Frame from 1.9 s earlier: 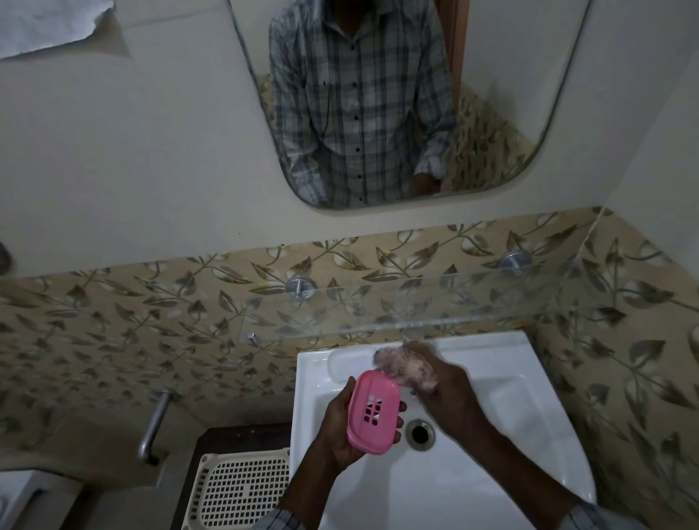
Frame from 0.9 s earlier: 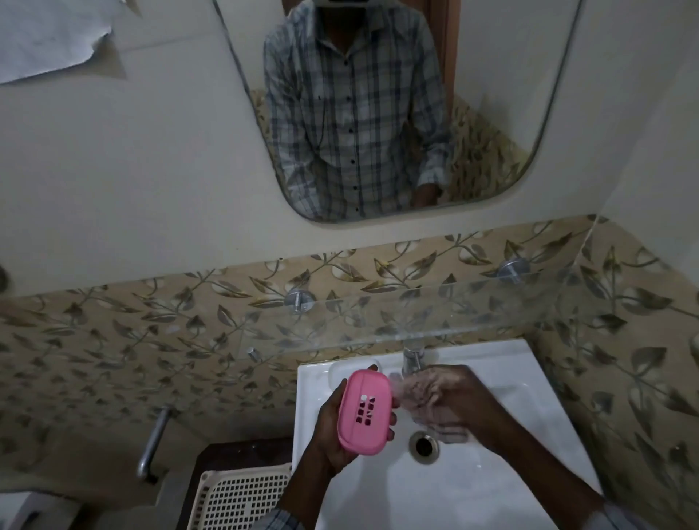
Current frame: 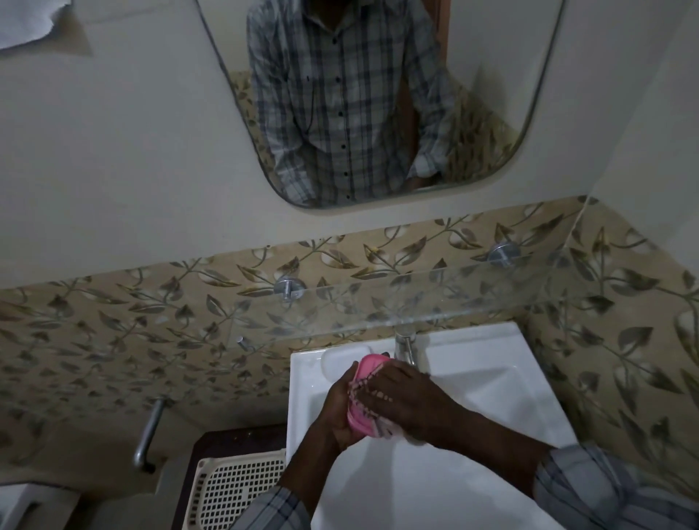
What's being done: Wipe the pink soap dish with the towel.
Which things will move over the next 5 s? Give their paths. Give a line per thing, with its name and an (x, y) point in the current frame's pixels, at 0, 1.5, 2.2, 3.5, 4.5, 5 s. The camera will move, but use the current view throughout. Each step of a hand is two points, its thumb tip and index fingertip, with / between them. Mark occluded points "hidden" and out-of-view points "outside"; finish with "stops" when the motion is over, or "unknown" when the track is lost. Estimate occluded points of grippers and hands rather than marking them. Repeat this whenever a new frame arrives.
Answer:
pink soap dish: (363, 393) (367, 394) (373, 394) (366, 371) (365, 374) (357, 393)
checkered towel: (378, 404) (389, 383) (389, 406) (391, 408) (388, 406) (394, 352)
left hand: (369, 365)/(395, 375) (363, 363)/(392, 380) (362, 361)/(394, 382) (358, 372)/(390, 379) (357, 382)/(385, 383) (328, 369)/(372, 376)
right hand: (381, 396)/(364, 381) (396, 395)/(382, 384) (406, 419)/(386, 398) (389, 386)/(384, 393) (387, 377)/(382, 374) (388, 367)/(378, 347)

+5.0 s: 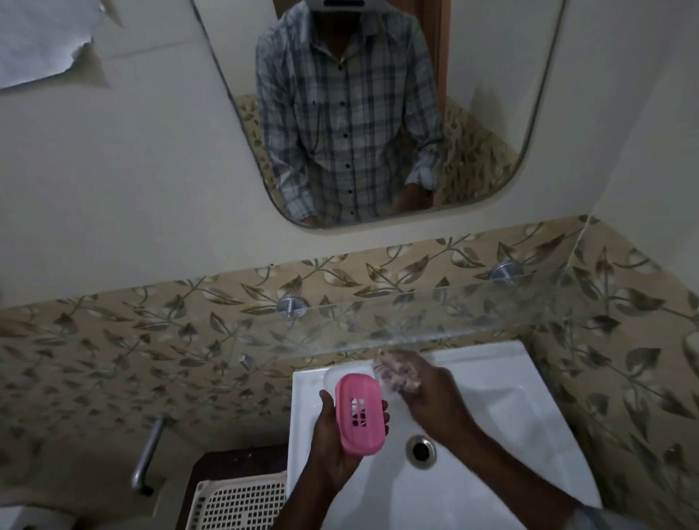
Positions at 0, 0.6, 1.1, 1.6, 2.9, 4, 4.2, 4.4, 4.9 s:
pink soap dish: (359, 414) (354, 406) (362, 412) (371, 432) (368, 410) (362, 403) (364, 402) (360, 394) (369, 399)
checkered towel: (398, 373) (418, 411) (422, 411) (381, 396) (385, 394) (382, 384) (371, 371) (392, 406) (401, 387)
left hand: (331, 389)/(375, 396) (358, 405)/(359, 397) (365, 404)/(360, 397) (370, 412)/(375, 413) (367, 415)/(372, 411) (367, 395)/(371, 392) (365, 389)/(367, 379) (359, 385)/(352, 381) (353, 386)/(343, 400)
right hand: (391, 387)/(381, 367) (417, 404)/(406, 388) (425, 407)/(413, 385) (384, 413)/(374, 371) (376, 391)/(373, 379) (379, 399)/(377, 370) (378, 396)/(375, 364) (387, 400)/(382, 393) (392, 403)/(401, 382)

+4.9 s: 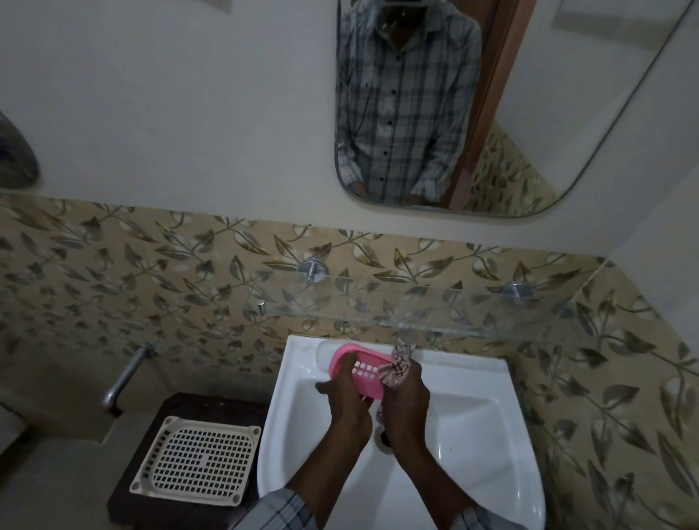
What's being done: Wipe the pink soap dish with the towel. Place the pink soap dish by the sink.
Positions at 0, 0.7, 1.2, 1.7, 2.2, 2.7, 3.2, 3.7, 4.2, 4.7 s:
pink soap dish: (364, 372) (370, 382) (358, 377) (351, 369) (342, 368) (343, 375) (348, 385) (350, 405) (364, 395) (457, 375)
checkered towel: (398, 367) (380, 355) (386, 352) (360, 393) (356, 386) (374, 406) (393, 430) (372, 418) (340, 367) (336, 392)
left hand: (354, 356)/(338, 368) (360, 346)/(379, 353) (349, 356)/(374, 361) (350, 358)/(371, 366) (336, 345)/(362, 354) (324, 347)/(360, 356) (357, 374)/(364, 378) (370, 405)/(369, 391) (361, 382)/(358, 376) (333, 401)/(316, 369)
right hand: (386, 380)/(398, 363) (377, 364)/(374, 343) (396, 363)/(384, 335) (381, 398)/(350, 374) (363, 390)/(353, 383) (388, 412)/(371, 389) (400, 423)/(396, 406) (387, 378)/(391, 380) (388, 378)/(387, 371) (472, 384)/(472, 386)

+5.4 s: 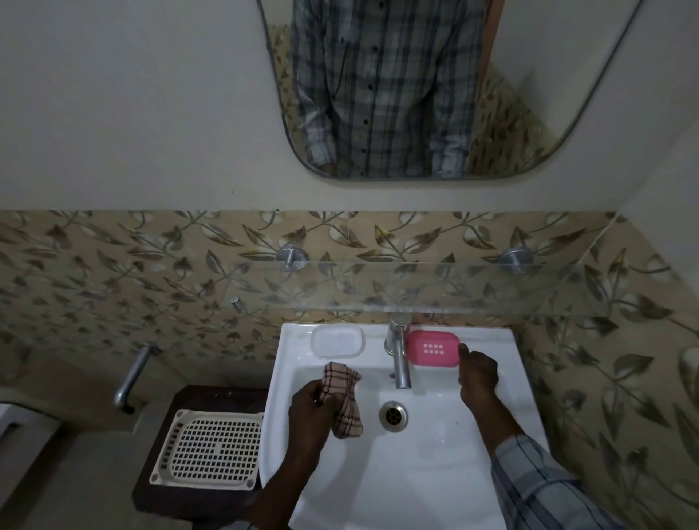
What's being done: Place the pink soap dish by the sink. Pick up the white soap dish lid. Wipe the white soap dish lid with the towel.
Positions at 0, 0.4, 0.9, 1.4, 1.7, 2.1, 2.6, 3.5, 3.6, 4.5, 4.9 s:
checkered towel: (342, 398) (376, 370) (389, 386) (404, 387) (405, 373) (409, 381) (422, 391) (428, 357) (417, 359) (432, 379) (422, 390)
white soap dish lid: (337, 341) (337, 341) (337, 341) (343, 347) (345, 380) hidden hidden (335, 379) (338, 379) (354, 378) (360, 378)
left hand: (335, 402)/(340, 390) (364, 371)/(372, 356) (323, 372)/(304, 346) (334, 367)/(323, 327) (335, 409)/(335, 355) (350, 411)/(379, 368) (341, 410)/(382, 360) (341, 412)/(321, 348) (343, 411)/(323, 346) (352, 407)/(355, 349) (358, 407)/(359, 348)
right hand: (462, 345)/(461, 356) (373, 394)/(375, 342) (393, 387)/(393, 376) (408, 382)/(408, 372) (406, 368)/(407, 355) (412, 376)/(413, 362) (418, 396)/(420, 374) (446, 364)/(426, 357) (447, 363)/(427, 356) (424, 372)/(424, 363) (419, 374)/(415, 368)

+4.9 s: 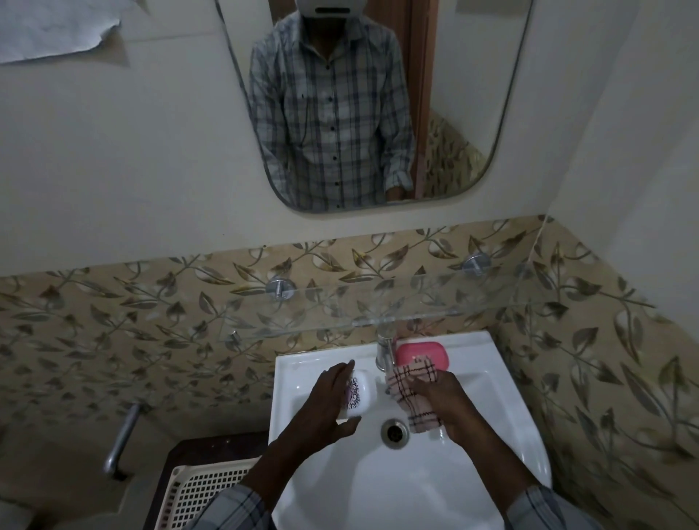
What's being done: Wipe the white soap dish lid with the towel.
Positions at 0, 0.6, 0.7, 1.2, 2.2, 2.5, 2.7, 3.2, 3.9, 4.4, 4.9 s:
checkered towel: (415, 392) (414, 385) (403, 384) (368, 390) (376, 365) (361, 381) (368, 363) (373, 370) (376, 370) (373, 373) (361, 379)
white soap dish lid: (357, 392) (337, 386) (336, 384) (350, 374) (354, 363) (342, 374) (349, 365) (355, 373) (355, 372) (341, 379) (345, 402)
left hand: (359, 418)/(352, 363) (345, 384)/(335, 352) (337, 371)/(336, 349) (343, 344)/(362, 362) (356, 352)/(353, 336) (334, 341)/(376, 372) (351, 340)/(376, 350) (329, 344)/(368, 369) (331, 350)/(357, 354) (314, 348)/(353, 361) (336, 352)/(376, 379)
right hand: (409, 377)/(406, 373) (409, 380)/(407, 365) (403, 375)/(401, 358) (363, 395)/(353, 385) (355, 360)/(356, 347) (352, 398)/(347, 379) (354, 367)/(351, 357) (358, 393)/(361, 380) (359, 394)/(365, 377) (375, 374)/(370, 354) (351, 393)/(337, 389)

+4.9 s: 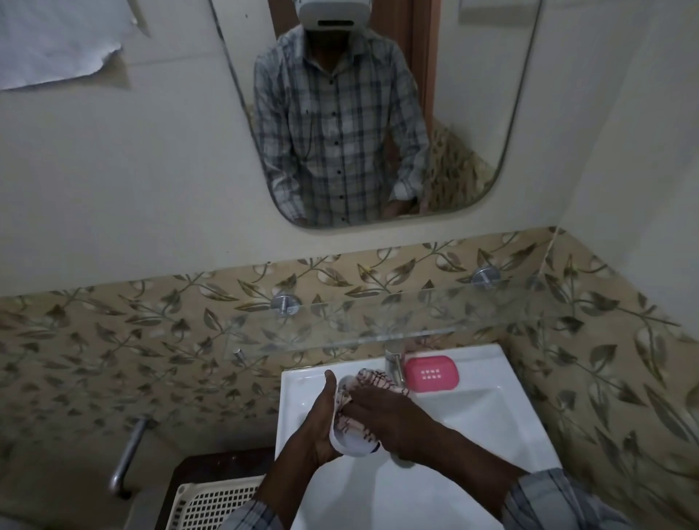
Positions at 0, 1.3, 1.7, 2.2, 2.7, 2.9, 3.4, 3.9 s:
checkered towel: (368, 400) (364, 424) (400, 394) (350, 396) (385, 398) (376, 378) (388, 372) (366, 379)
white soap dish lid: (352, 423) (350, 413) (361, 424) (352, 433) (358, 398) (363, 403) (365, 388) (351, 395)
left hand: (342, 370)/(384, 398) (341, 368)/(378, 397) (354, 414)/(359, 410) (341, 404)/(346, 413) (347, 386)/(352, 376) (360, 388)/(351, 369) (343, 385)/(350, 383) (338, 372)/(337, 359)
right hand: (358, 415)/(343, 411) (377, 413)/(371, 419) (388, 392)/(380, 370) (378, 412)/(357, 372) (379, 402)/(371, 387) (386, 394)/(373, 370) (392, 382)/(391, 365) (377, 391)/(372, 371)

